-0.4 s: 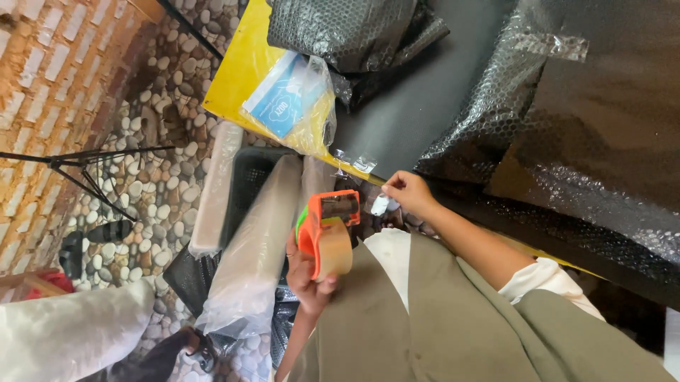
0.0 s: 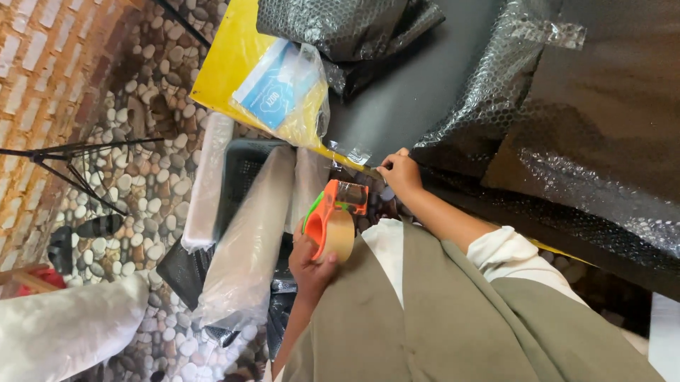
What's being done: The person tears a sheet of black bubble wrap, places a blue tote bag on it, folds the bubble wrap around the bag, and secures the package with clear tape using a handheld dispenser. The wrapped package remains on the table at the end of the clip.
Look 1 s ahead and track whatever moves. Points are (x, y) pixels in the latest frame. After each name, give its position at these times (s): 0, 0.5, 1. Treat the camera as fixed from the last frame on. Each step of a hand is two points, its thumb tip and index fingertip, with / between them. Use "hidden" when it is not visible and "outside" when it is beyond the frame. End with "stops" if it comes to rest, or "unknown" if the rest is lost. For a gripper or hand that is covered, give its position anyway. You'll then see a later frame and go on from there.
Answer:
orange handheld tape dispenser: (334, 220) (349, 212) (362, 210)
left hand: (338, 254)/(326, 254) (348, 239)/(344, 237) (364, 233)/(350, 238)
right hand: (378, 172)/(383, 168) (378, 187)/(376, 167) (383, 187)/(386, 186)

